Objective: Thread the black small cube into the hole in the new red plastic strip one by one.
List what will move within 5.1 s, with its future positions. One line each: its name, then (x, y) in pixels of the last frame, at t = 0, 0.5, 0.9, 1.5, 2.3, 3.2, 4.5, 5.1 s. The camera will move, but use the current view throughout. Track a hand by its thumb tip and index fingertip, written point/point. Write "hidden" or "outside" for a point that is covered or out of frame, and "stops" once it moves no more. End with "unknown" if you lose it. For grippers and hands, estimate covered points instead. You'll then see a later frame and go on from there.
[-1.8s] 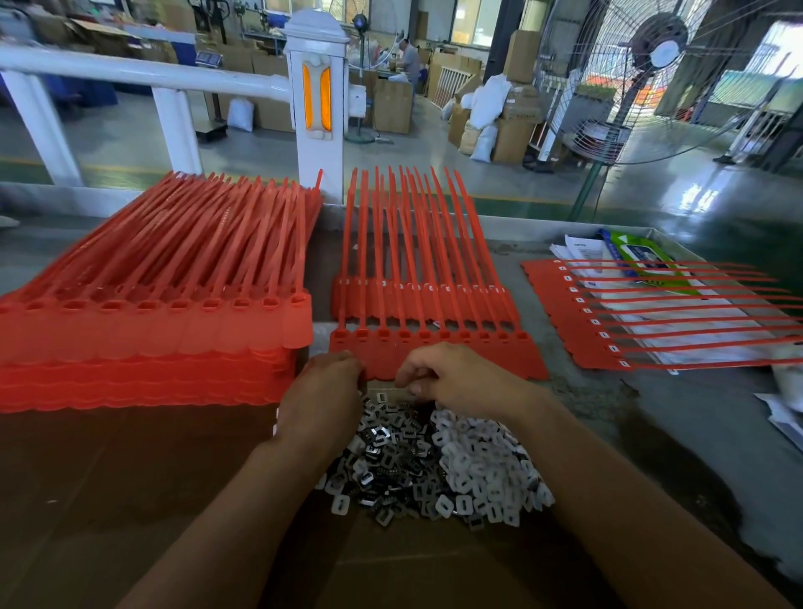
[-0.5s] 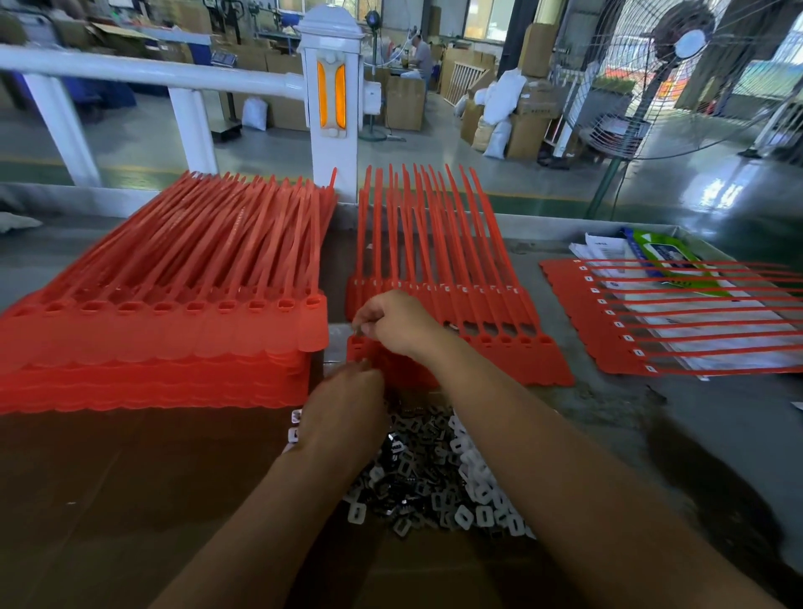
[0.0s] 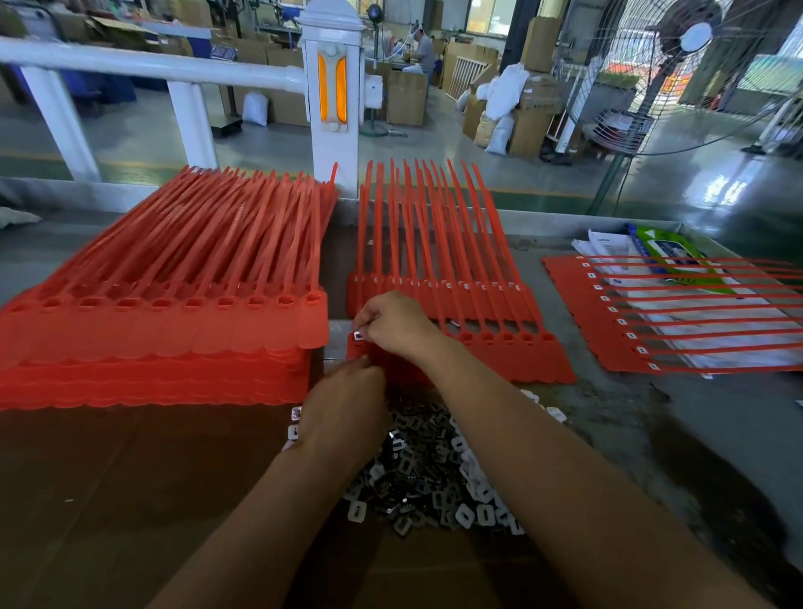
right hand: (365, 325)/(352, 329) (367, 309)/(357, 317) (362, 318)/(355, 318) (353, 325)/(352, 327) (357, 324)/(354, 322) (411, 399)/(418, 391) (381, 321)/(379, 319) (378, 328)/(372, 333)

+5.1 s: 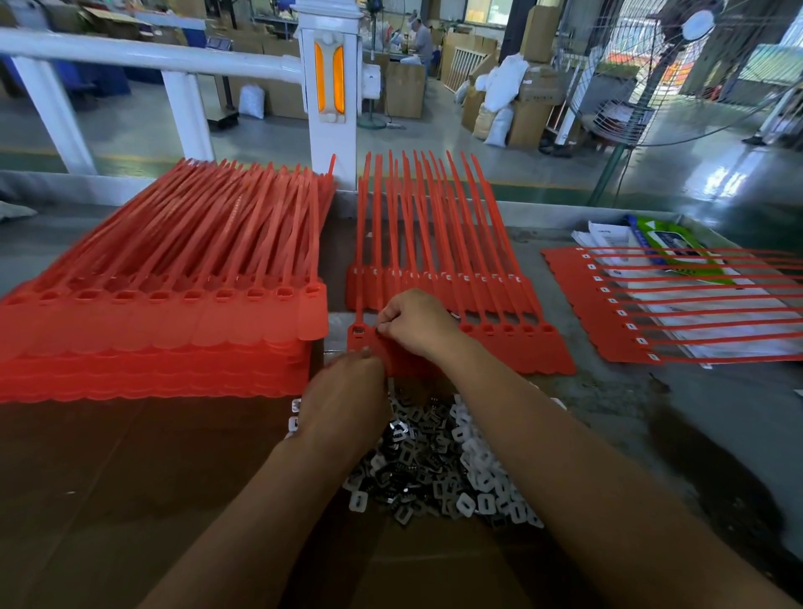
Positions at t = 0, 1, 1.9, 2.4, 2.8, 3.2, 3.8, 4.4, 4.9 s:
right hand: (379, 321)/(373, 326) (388, 319)/(382, 316) (407, 378)/(411, 377) (412, 327)/(406, 328) (406, 317)/(402, 326) (400, 322)/(397, 332) (409, 321)/(404, 329) (411, 341)/(405, 332) (430, 387)/(426, 386)

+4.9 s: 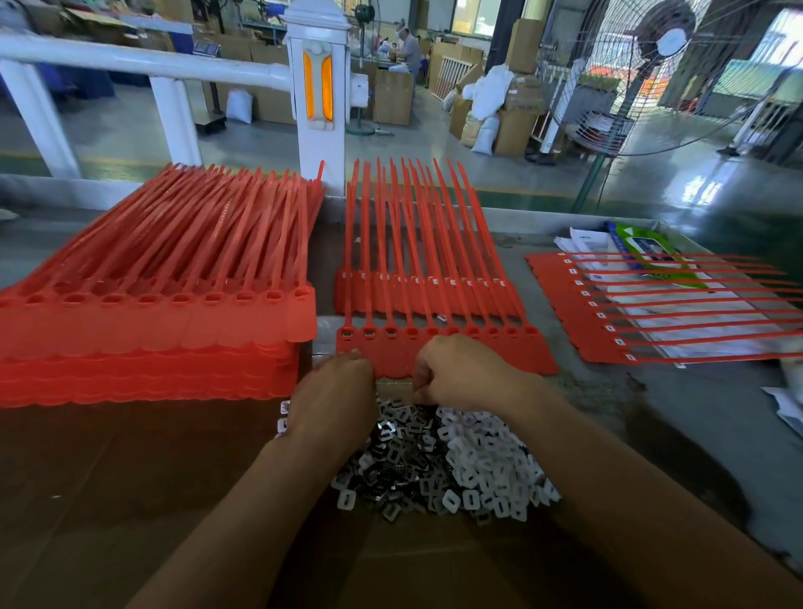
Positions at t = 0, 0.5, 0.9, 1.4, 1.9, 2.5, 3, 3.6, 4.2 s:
small dark metal insert: hidden hidden hidden hidden hidden hidden hidden (432, 349) (432, 322)
right hand: (416, 388)/(412, 387) (422, 334)/(424, 338) (407, 323)/(410, 320) (411, 326)/(401, 325) (409, 327)/(406, 326) (415, 322)/(409, 322) (390, 396)/(391, 389) (423, 346)/(429, 338) (434, 319)/(426, 322)

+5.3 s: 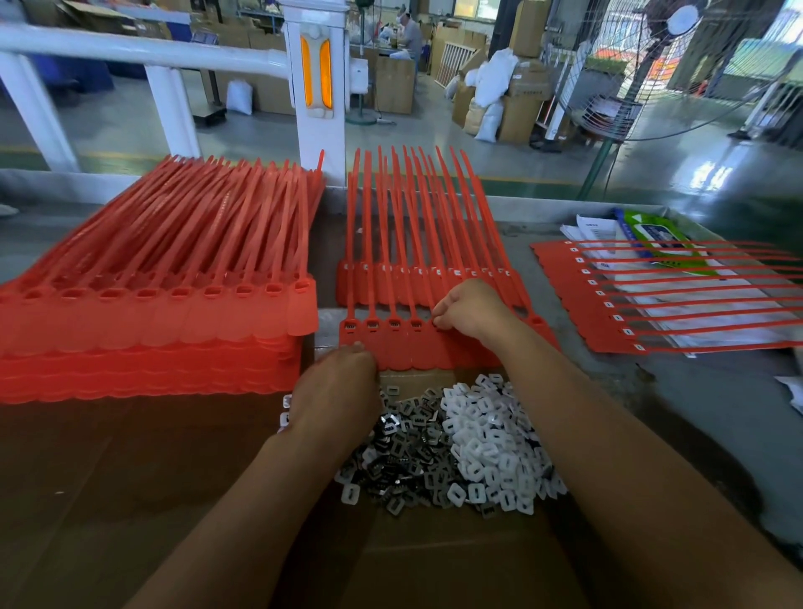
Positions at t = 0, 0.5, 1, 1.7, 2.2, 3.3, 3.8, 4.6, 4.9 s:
small dark metal insert: hidden hidden hidden hidden (472, 304) (459, 315) stops
right hand: (433, 319)/(428, 314) (425, 315)/(422, 310) (401, 374)/(405, 372) (406, 349)/(393, 349) (474, 302)/(468, 309) (459, 306)/(451, 311) (456, 317)/(452, 317) (458, 312)/(457, 311) (422, 377)/(419, 369)

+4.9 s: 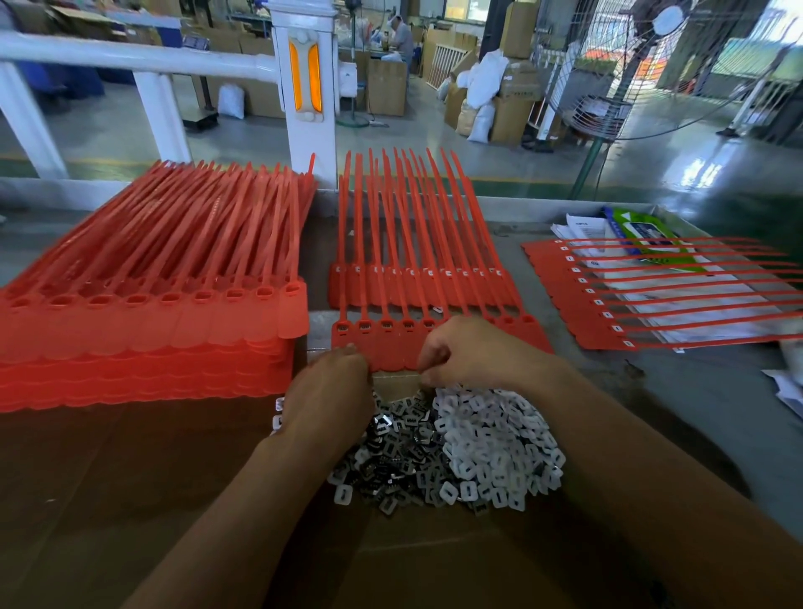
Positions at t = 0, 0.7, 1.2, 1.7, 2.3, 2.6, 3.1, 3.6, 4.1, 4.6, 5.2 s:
right hand: (414, 377)/(411, 369) (412, 376)/(415, 377) (465, 313)/(460, 300) (471, 312)/(467, 302) (468, 320)/(463, 310) (468, 319)/(464, 308) (423, 360)/(418, 352) (401, 393)/(398, 390) (402, 391)/(397, 387) (418, 345)/(421, 355) (491, 309)/(489, 312)

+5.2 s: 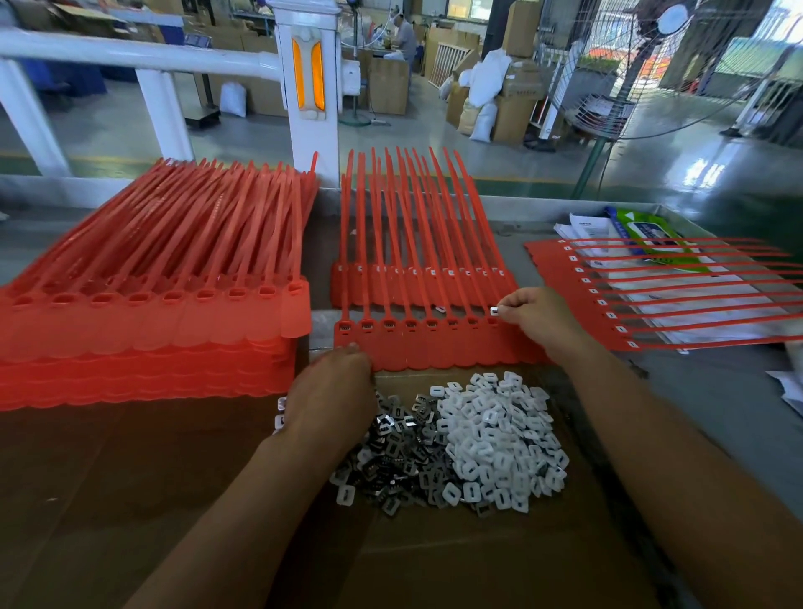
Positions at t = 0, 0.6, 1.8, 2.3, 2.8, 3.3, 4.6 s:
right hand: (493, 309)/(492, 311) (489, 317)/(490, 320) (404, 402)/(395, 390) (409, 409)/(399, 403) (403, 369)/(409, 376) (513, 308)/(506, 301) (510, 320)/(499, 310)

